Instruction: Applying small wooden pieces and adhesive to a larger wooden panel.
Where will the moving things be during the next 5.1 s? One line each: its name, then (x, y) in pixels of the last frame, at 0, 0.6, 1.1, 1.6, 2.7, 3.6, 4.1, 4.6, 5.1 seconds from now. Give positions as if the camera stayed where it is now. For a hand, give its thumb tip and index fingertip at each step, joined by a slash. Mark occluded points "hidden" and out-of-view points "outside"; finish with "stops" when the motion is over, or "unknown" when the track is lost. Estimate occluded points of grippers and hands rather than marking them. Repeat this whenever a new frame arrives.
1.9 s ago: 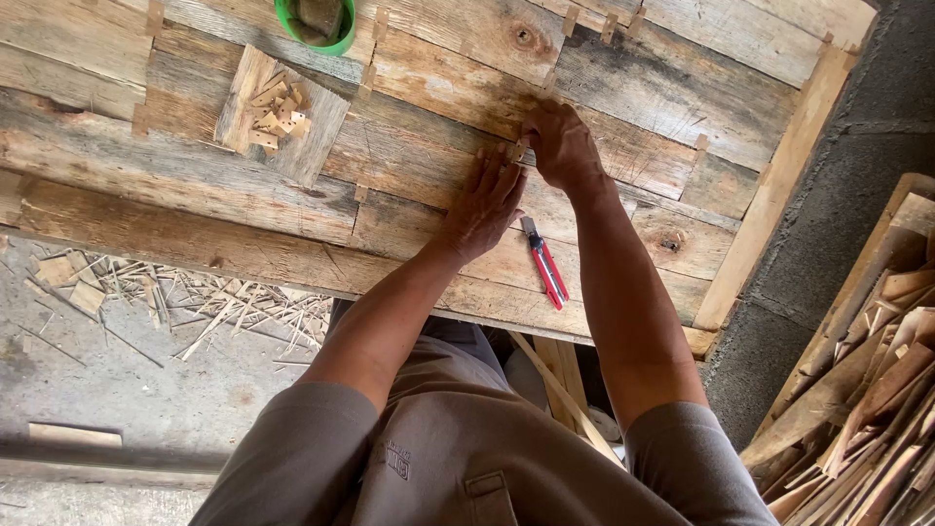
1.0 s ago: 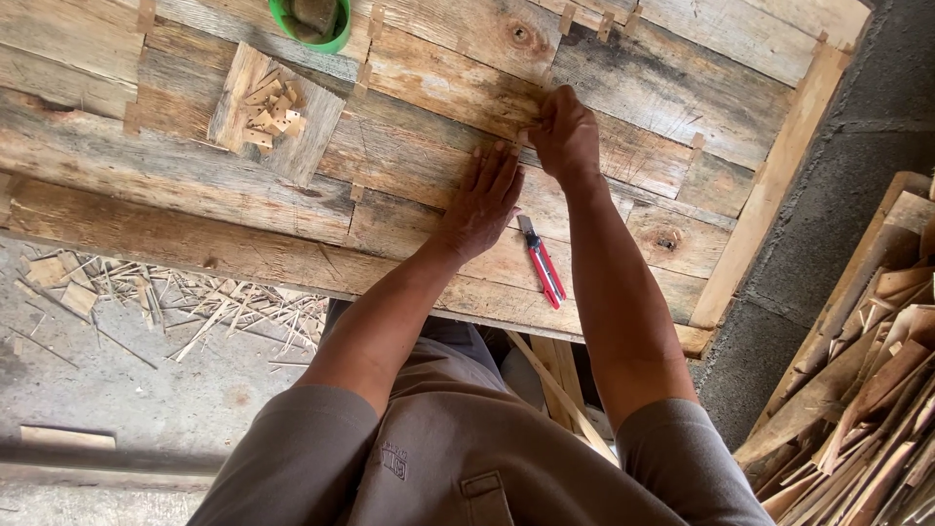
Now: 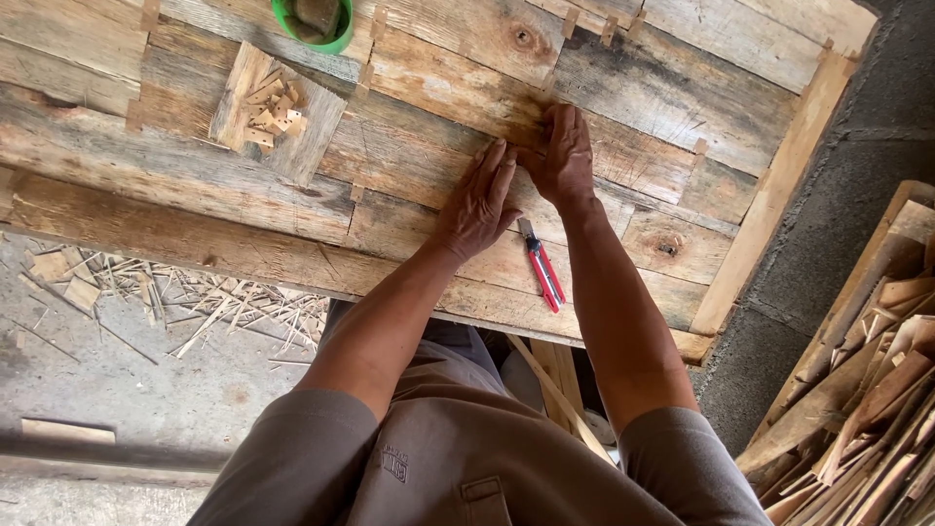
red utility knife: (542, 266) (542, 266) (548, 263) (558, 259) (598, 259) (608, 255) (608, 252) (614, 247) (588, 286)
left hand: (525, 212)/(511, 154) (496, 212)/(493, 133) (467, 233)/(486, 148) (449, 279)/(476, 209) (398, 324)/(469, 306) (456, 341)/(474, 264) (438, 341)/(460, 270) (385, 332)/(404, 267) (404, 280)/(390, 211)
right hand: (514, 151)/(544, 119) (563, 158)/(561, 142) (538, 289)/(585, 256) (565, 280)/(578, 269) (587, 281)/(605, 277) (596, 279)/(615, 275) (597, 277)/(616, 273) (599, 270)/(617, 269) (566, 308)/(586, 302)

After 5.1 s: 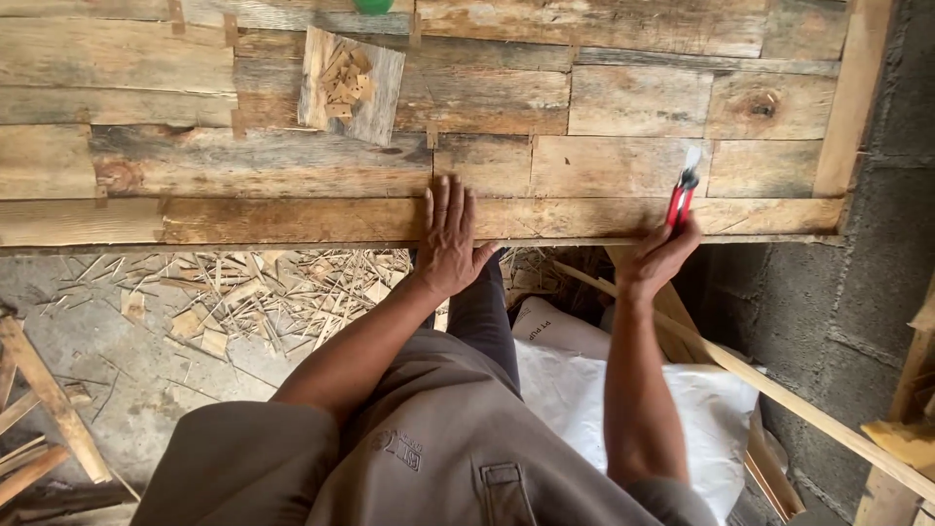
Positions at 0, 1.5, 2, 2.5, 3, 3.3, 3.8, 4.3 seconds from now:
red utility knife: (682, 197) (595, 321) (596, 315) (603, 311) (662, 270) (671, 199) (662, 162) (677, 165)
left hand: (498, 247)/(470, 187) (527, 248)/(533, 200) (524, 216)/(521, 172) (578, 279)/(620, 237) (584, 238)/(602, 173) (583, 187)/(571, 116) (462, 192)/(462, 195) (348, 135)/(333, 131)
right hand: (667, 224)/(685, 214) (584, 342)/(594, 340) (586, 336)/(596, 335) (592, 334)/(603, 332) (646, 294)/(662, 289) (665, 228)/(684, 220) (664, 194)/(687, 183) (593, 172)/(616, 144)

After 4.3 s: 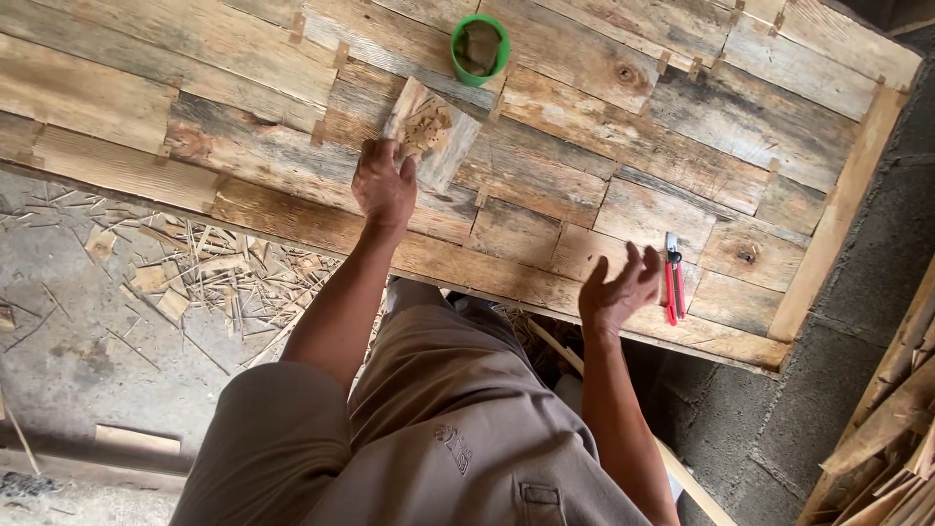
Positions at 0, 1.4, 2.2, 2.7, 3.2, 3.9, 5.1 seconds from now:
small brown tape strip: hidden hidden (423, 139) (441, 93) (454, 39) (462, 45) (463, 37)
left hand: (408, 153)/(397, 145) (377, 136)/(372, 124) (414, 134)/(422, 139) (431, 82)/(437, 75) (438, 25)/(441, 15) (462, 34)/(419, 16) (454, 24)/outside
right hand: (606, 258)/(635, 243) (442, 147)/(447, 132) (435, 146)/(437, 147) (450, 91)/(449, 87) (465, 48)/(465, 44) (471, 48)/(492, 28) (485, 62)/(481, 28)

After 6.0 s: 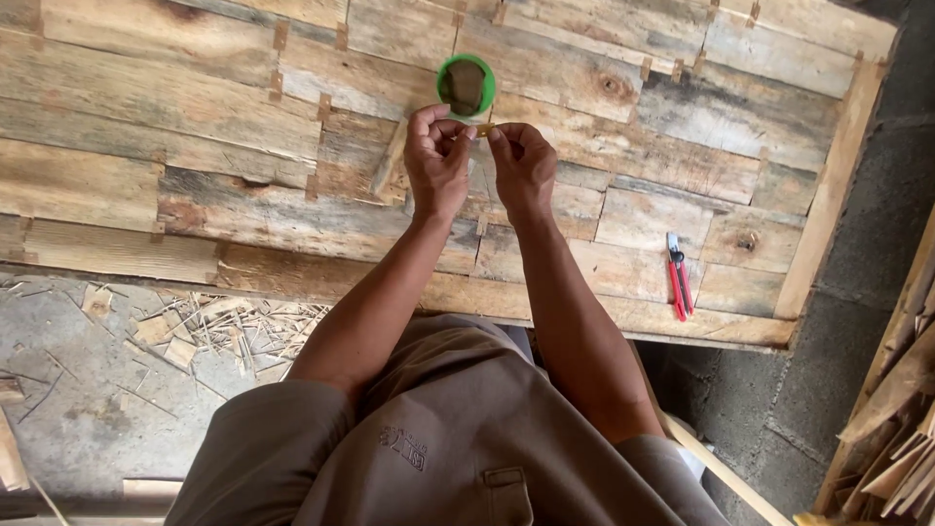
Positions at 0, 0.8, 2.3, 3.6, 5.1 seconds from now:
red utility knife: (679, 278) (679, 278) (679, 278) (669, 283) (624, 283)
small brown tape strip: (482, 131) (600, 247) (595, 234) stops
left hand: (468, 128)/(446, 107) (571, 279)/(578, 268) (579, 289)/(595, 253) (610, 334)/(616, 277) (653, 307)/(645, 311)
right hand: (492, 132)/(494, 134) (609, 241)/(608, 242) (588, 224)/(610, 220) (662, 306)/(689, 297) (621, 312)/(626, 303)

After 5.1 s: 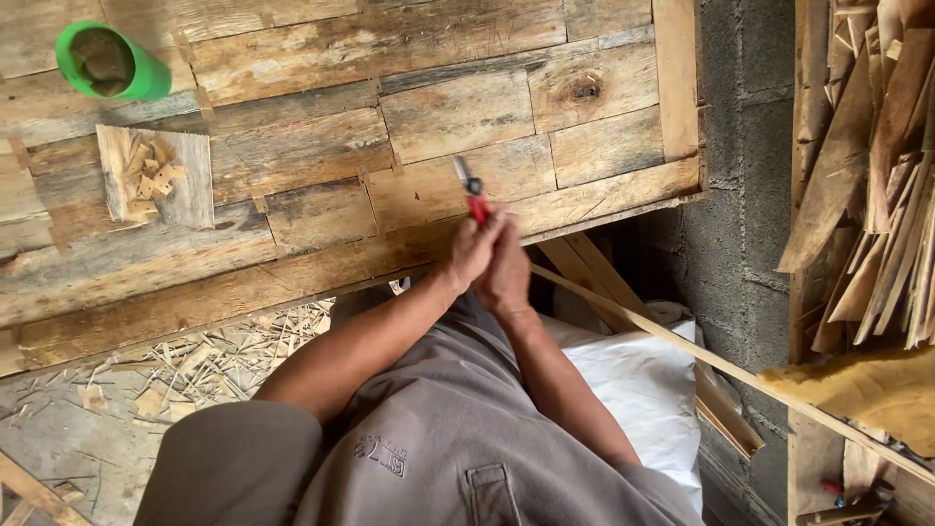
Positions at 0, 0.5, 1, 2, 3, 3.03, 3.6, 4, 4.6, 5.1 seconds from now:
red utility knife: (476, 200) (406, 224) (390, 228) (286, 226) (295, 204) (289, 205) (275, 209) (268, 201) (266, 193) (247, 189)
left hand: (505, 216)/(518, 220) (416, 223)/(413, 227) (401, 225)/(408, 216) (305, 218)/(320, 212) (313, 195)/(330, 191) (310, 195)/(326, 191) (294, 199)/(311, 193) (286, 193)/(306, 187) (283, 185)/(303, 178) (266, 182)/(281, 172)
right hand: (480, 235)/(493, 220) (576, 202)/(633, 201) (549, 164)/(600, 140) (442, 71)/(417, 44) (423, 2)/outside outside outside outside outside outside

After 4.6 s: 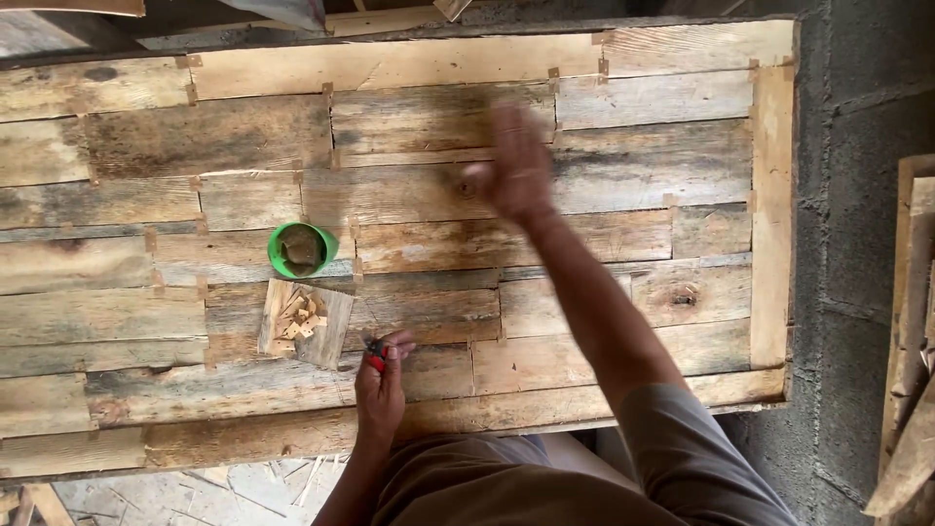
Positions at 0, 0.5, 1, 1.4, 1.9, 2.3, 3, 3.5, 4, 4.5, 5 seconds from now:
red utility knife: (375, 357) (363, 356) (371, 353) (377, 351) (364, 347) (376, 345) (380, 346) (440, 349) (484, 333) (484, 329) (473, 329)
left hand: (390, 350)/(405, 337) (378, 349)/(389, 334) (384, 344)/(397, 330) (391, 344)/(401, 331) (378, 338)/(392, 326) (390, 336)/(403, 322) (394, 337)/(406, 324) (455, 340)/(464, 333) (500, 326)/(506, 320) (499, 321)/(506, 315) (488, 319)/(494, 313)
right hand: (466, 163)/(497, 103) (491, 118)/(553, 92) (476, 142)/(509, 82) (386, 157)/(403, 85) (437, 144)/(473, 84) (470, 191)/(482, 124) (583, 108)/(625, 100) (688, 89)/(745, 71) (682, 119)/(736, 64) (562, 97)/(588, 31) (710, 65)/(763, 21)

